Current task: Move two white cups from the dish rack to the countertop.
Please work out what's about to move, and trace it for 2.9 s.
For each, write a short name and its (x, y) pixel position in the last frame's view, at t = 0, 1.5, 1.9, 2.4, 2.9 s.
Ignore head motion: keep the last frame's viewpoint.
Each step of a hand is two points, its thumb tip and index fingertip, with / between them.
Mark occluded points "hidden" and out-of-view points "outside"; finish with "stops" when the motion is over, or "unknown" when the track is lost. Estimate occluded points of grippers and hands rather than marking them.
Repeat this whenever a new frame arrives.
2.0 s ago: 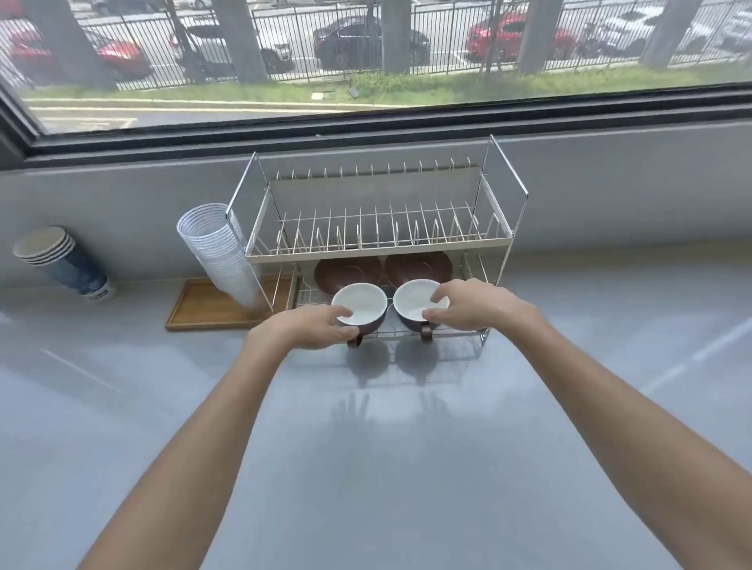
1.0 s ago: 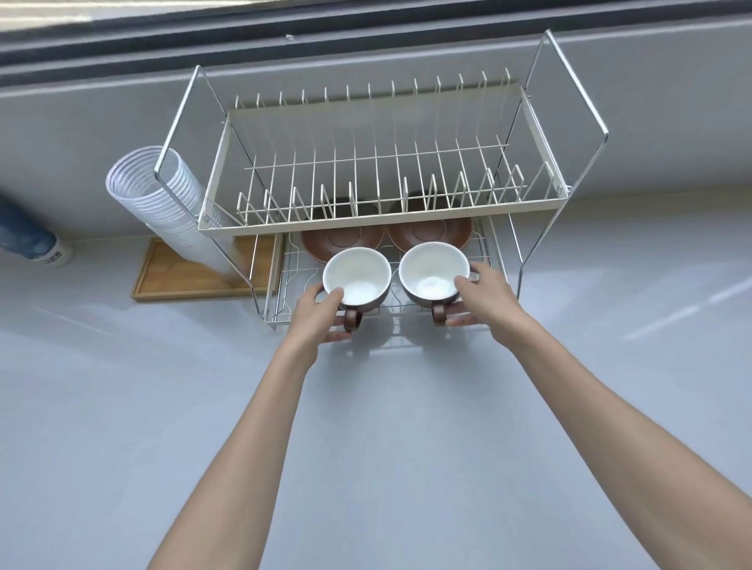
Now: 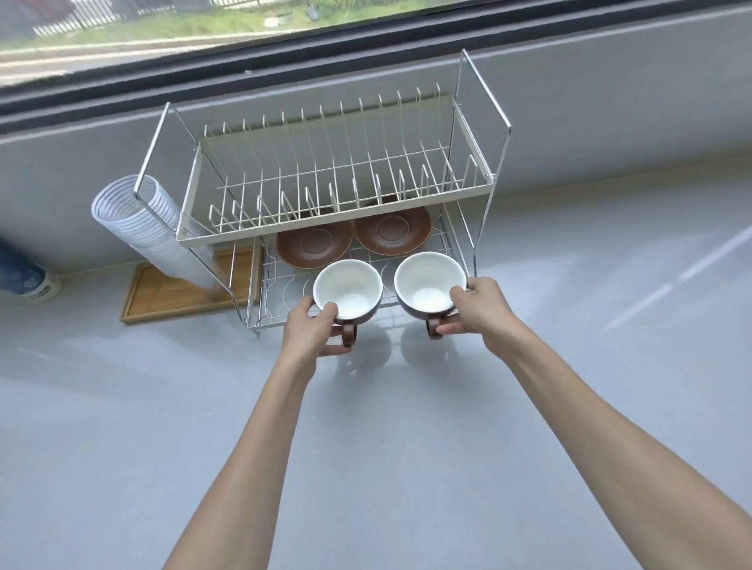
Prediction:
brown cup with white interior: (348, 293) (542, 315) (541, 315) (544, 314) (549, 305)
brown cup with white interior: (430, 286) (642, 336) stops
left hand: (330, 314)/(333, 301) (522, 326)/(521, 312) (522, 326)/(519, 311) (529, 322)/(516, 312) (529, 330)/(513, 316)
right hand: (457, 297)/(447, 292) (669, 365)/(650, 348) (661, 364)/(645, 344) (666, 364)/(652, 344) (654, 356)/(653, 359)

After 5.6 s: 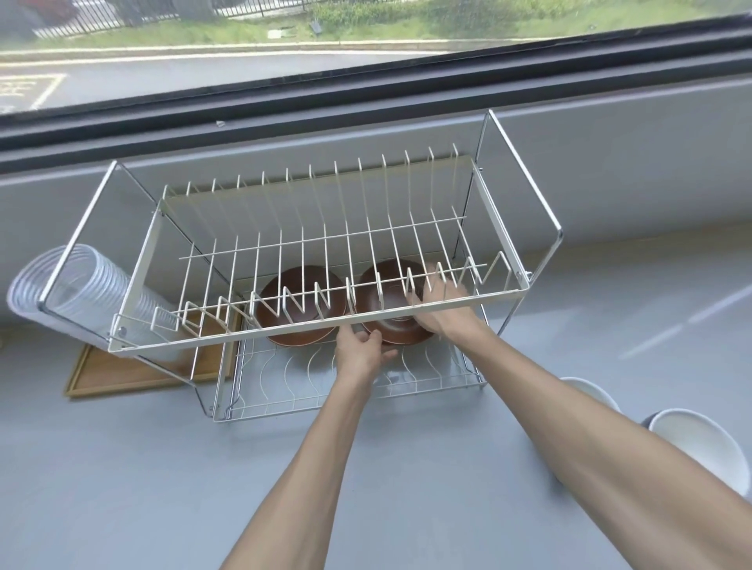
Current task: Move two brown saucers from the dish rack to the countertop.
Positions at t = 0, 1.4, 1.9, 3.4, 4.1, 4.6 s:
brown saucer: (396, 304) (451, 490) outside outside outside outside
left hand: (372, 335)/(356, 318) (428, 484)/(398, 447) (523, 556)/(495, 522) outside outside/(540, 535) (364, 491)/(352, 454)
right hand: (415, 292)/(435, 269) (513, 482)/(514, 460) (602, 569)/(598, 547) outside outside (454, 495)/(458, 455)

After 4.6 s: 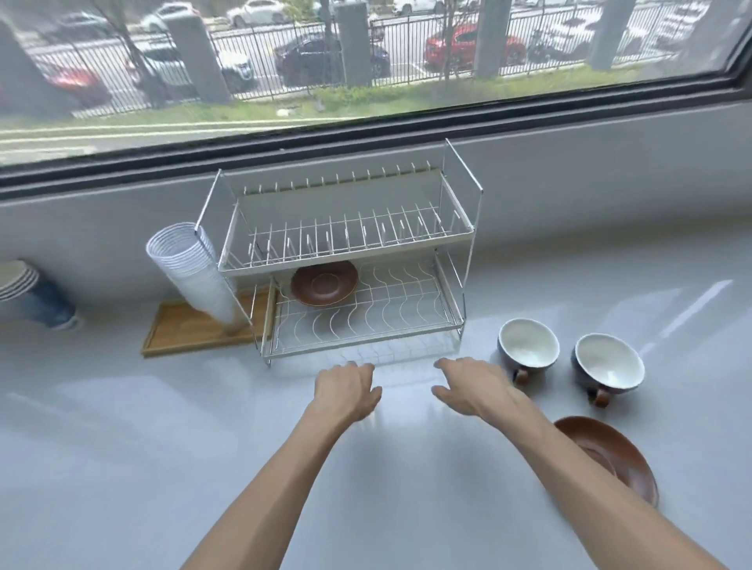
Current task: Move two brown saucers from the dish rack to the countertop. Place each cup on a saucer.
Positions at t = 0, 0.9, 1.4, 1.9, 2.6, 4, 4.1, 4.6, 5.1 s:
brown saucer: (324, 282) (326, 280) (329, 287) (333, 293) (374, 333) (471, 440) (471, 441) (467, 441) (464, 441)
left hand: (375, 382)/(365, 367) (306, 278)/(292, 266) unknown
right hand: (437, 381)/(440, 364) (348, 277)/(355, 260) unknown

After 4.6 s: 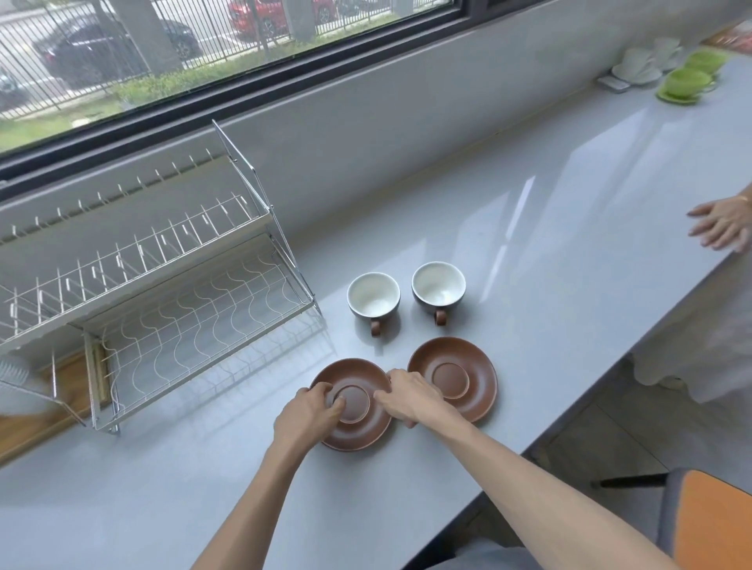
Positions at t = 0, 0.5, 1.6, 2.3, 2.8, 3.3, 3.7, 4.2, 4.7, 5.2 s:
brown cup with white interior: (438, 288) (438, 288) (438, 288) (438, 291) (445, 298) (449, 335) (450, 360) (454, 370) stops
left hand: (340, 394)/(330, 385) (378, 356)/(373, 337) (443, 275)/(432, 256) (414, 288)/(420, 281) (421, 297)/(424, 285) (433, 334)/(425, 316) (434, 363)/(431, 344) (438, 371)/(435, 351) (426, 358)/(424, 349) (358, 311)/(351, 292)
right hand: (385, 389)/(392, 392) (424, 354)/(429, 353) (467, 274)/(471, 267) (472, 291)/(465, 289) (485, 301)/(473, 300) (492, 340)/(480, 331) (493, 365)/(476, 353) (494, 375)/(477, 363) (483, 354)/(484, 350) (413, 301)/(414, 288)

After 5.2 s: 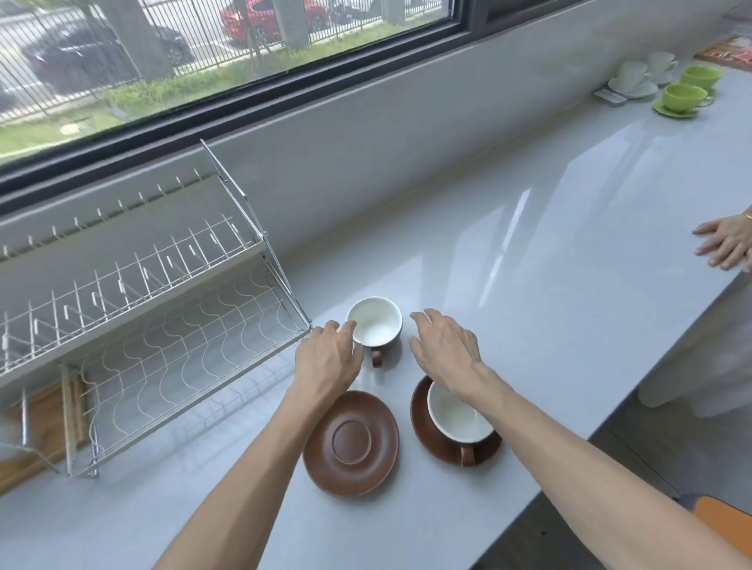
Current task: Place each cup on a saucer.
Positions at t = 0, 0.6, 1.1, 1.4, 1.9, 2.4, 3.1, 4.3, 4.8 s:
brown cup with white interior: (375, 324) (371, 324) (374, 328) (371, 331) (358, 366) (345, 418) (344, 434) stops
left hand: (358, 342)/(351, 321) (357, 327)/(346, 309) (353, 332)/(351, 319) (352, 336)/(348, 322) (342, 366)/(335, 355) (326, 425)/(323, 410) (325, 444)/(322, 423) (314, 444)/(308, 424) (313, 436)/(315, 429)
right hand: (417, 331)/(417, 316) (385, 320)/(383, 294) (406, 318)/(396, 302) (397, 320)/(392, 303) (380, 351)/(381, 342) (369, 400)/(370, 386) (373, 416)/(365, 399) (380, 409)/(378, 391) (372, 404)/(373, 410)

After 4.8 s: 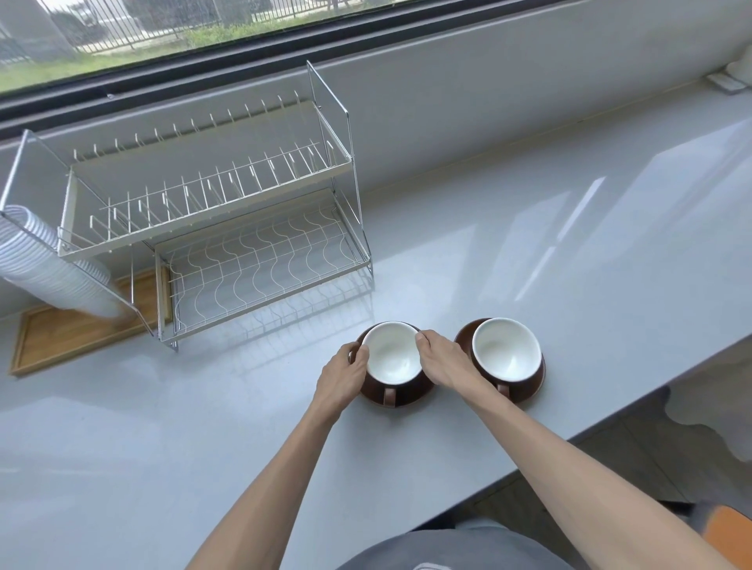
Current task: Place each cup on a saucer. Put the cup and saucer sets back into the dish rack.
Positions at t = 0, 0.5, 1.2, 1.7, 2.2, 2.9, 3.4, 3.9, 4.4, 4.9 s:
brown cup with white interior: (392, 356) (388, 354) (336, 290) (307, 246) (297, 224) stops
brown saucer: (394, 373) (390, 373) (343, 312) (316, 268) (307, 244) (309, 241) stops
left hand: (367, 346)/(365, 345) (361, 345)/(369, 343) (309, 290)/(314, 286) (276, 249)/(287, 252) (273, 229)/(283, 238) (282, 225)/(281, 227) (277, 235)/(280, 236) (306, 270)/(307, 267) (407, 295)/(394, 269) (486, 334)/(467, 313)
right hand: (421, 333)/(418, 342) (415, 328)/(416, 350) (364, 263)/(365, 283) (334, 220)/(333, 235) (321, 205)/(317, 218) (321, 198)/(321, 214) (328, 213)/(333, 224) (350, 254)/(351, 251) (440, 290)/(451, 258) (525, 331)/(536, 318)

